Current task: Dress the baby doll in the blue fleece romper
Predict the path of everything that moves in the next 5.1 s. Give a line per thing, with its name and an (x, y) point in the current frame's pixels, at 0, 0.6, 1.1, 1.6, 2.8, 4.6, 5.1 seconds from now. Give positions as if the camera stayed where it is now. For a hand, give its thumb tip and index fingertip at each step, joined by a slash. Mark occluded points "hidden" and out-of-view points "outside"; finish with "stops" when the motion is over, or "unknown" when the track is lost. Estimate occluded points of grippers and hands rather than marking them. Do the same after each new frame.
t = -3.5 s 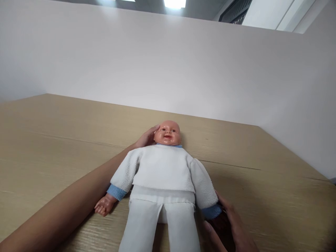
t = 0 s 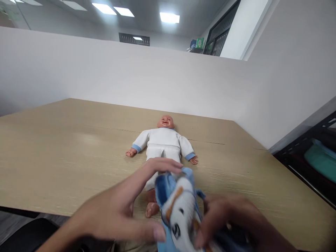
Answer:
blue fleece romper: hidden (169, 151) (165, 148) (164, 148) (171, 144) (171, 153) (172, 152)
left hand: (161, 246)/(175, 174) (172, 130)/(173, 120) (172, 133)/(176, 127) (171, 135)/(168, 130) (163, 135)/(165, 121) (161, 145)/(170, 142) (154, 156)/(157, 155)

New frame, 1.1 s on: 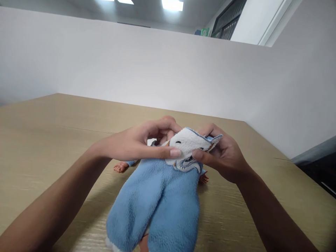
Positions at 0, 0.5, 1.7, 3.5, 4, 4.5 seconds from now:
blue fleece romper: (165, 182) (163, 185) (175, 176) (176, 199) (178, 194) (177, 211)
left hand: (178, 156)/(183, 142) (177, 163)/(171, 151) (162, 158)/(166, 133) (157, 183)/(173, 173) (143, 208)/(151, 196) (134, 239)/(149, 215)
right hand: (191, 152)/(198, 143) (194, 145)/(191, 145) (202, 165)/(207, 169) outside/(176, 223) outside/(177, 212) unknown

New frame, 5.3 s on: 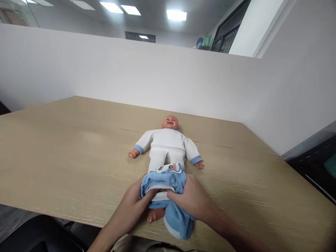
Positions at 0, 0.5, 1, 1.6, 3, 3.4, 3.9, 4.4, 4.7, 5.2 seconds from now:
blue fleece romper: (168, 193) (169, 181) (163, 194) (164, 198) (169, 180) (169, 182) (173, 178) (176, 178) stops
left hand: (159, 183)/(163, 180) (158, 175)/(161, 168) (150, 198)/(155, 194) (151, 207)/(152, 187) (151, 163)/(156, 150) (174, 176)/(174, 169) (171, 179)/(176, 175) (169, 188)/(180, 185) (174, 182)/(180, 182) (172, 176)/(173, 179)
right hand: (170, 189)/(168, 189) (171, 176)/(171, 178) (165, 189)/(166, 186) (168, 195)/(161, 183) (180, 170)/(182, 169) (183, 182)/(178, 172) (188, 170)/(178, 171) (188, 163)/(178, 164) (191, 182)/(181, 182) (199, 193)/(180, 189)

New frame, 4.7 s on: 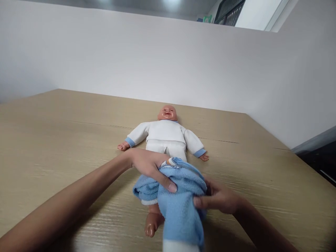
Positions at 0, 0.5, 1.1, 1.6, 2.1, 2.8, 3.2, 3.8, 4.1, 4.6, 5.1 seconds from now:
blue fleece romper: (176, 193) (175, 190) (176, 183) (177, 181) (178, 184) (186, 210) (182, 212) (181, 201) (178, 191) (172, 185) (167, 185)
left hand: (172, 203)/(181, 197) (170, 190)/(171, 192) (171, 195)/(180, 189) (185, 179)/(189, 174) (178, 191)/(197, 176) (181, 198)/(182, 181) (168, 208)/(180, 180) (171, 207)/(180, 178) (170, 197)/(179, 175) (166, 199)/(170, 175) (144, 194)/(158, 162)
right hand: (197, 200)/(182, 194) (209, 221)/(181, 206) (215, 212)/(190, 201) (195, 185)/(185, 178) (192, 182)/(188, 172) (189, 224)/(194, 203) (189, 226)/(190, 205) (188, 209)/(187, 195) (189, 197)/(188, 184) (195, 196)/(193, 183) (196, 203)/(193, 185)

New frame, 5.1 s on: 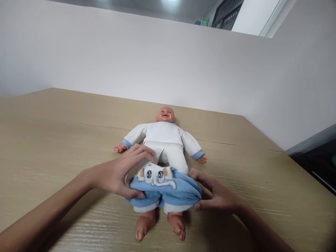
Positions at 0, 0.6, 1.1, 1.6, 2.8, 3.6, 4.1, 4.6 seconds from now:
baby doll in white clothes: (163, 141) (163, 141) (163, 141) (163, 141) (162, 145) (162, 143) (161, 145) (162, 149)
blue fleece romper: (164, 189) (164, 181) (161, 173) (161, 165) (160, 165) (162, 164) (156, 166) (160, 172)
left hand: (140, 198)/(155, 165) (136, 182)/(137, 176) (142, 153)/(138, 153) (148, 142)/(146, 143) (143, 148)/(143, 147) (143, 149)/(141, 151) (143, 148)/(142, 150) (141, 145)/(142, 146)
right hand: (193, 207)/(191, 188) (189, 160)/(187, 161) (187, 161)/(187, 162) (181, 150)/(180, 151) (182, 150)/(178, 151) unknown

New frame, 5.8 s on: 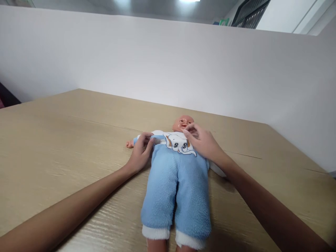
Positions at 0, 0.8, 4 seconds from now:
left hand: (155, 138)/(155, 138) (156, 144)/(155, 143) (170, 133)/(168, 133)
right hand: (184, 130)/(184, 132) (161, 129)/(158, 124) (182, 141)/(189, 137)

